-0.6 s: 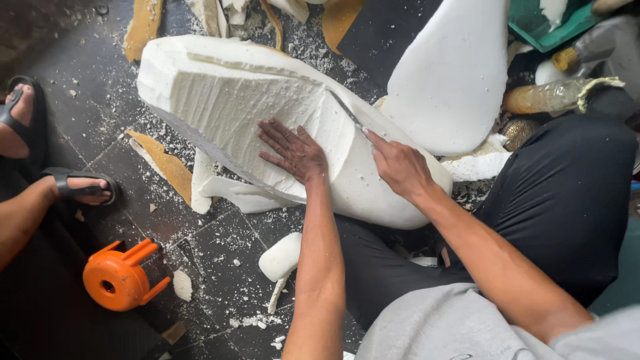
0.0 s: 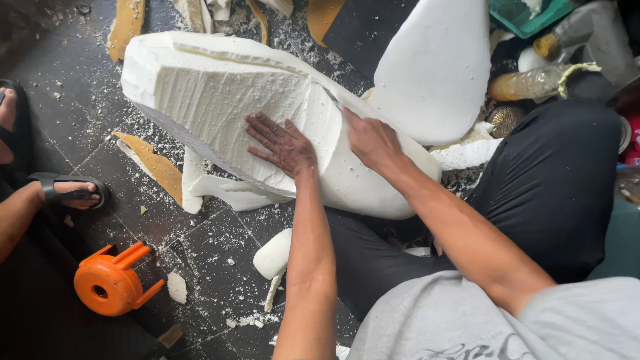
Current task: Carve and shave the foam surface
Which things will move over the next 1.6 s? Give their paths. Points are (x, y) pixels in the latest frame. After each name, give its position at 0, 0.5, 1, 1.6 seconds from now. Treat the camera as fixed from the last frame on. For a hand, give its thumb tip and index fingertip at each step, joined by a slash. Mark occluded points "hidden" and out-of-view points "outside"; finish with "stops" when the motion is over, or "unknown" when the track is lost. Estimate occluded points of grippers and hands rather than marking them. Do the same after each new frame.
large carved white foam seat: (278, 124) (281, 126) (285, 137) (298, 150)
long metal knife: (337, 103) (363, 123) (412, 112) (384, 110)
long thin white foam strip: (252, 54) (273, 52) (288, 49) (288, 49)
left hand: (288, 122)/(260, 115) (289, 122)/(261, 115) (296, 141)/(269, 132) (331, 204)/(334, 209)
right hand: (356, 131)/(345, 116) (380, 145)/(367, 128) (431, 140)/(420, 117) (416, 157)/(400, 133)

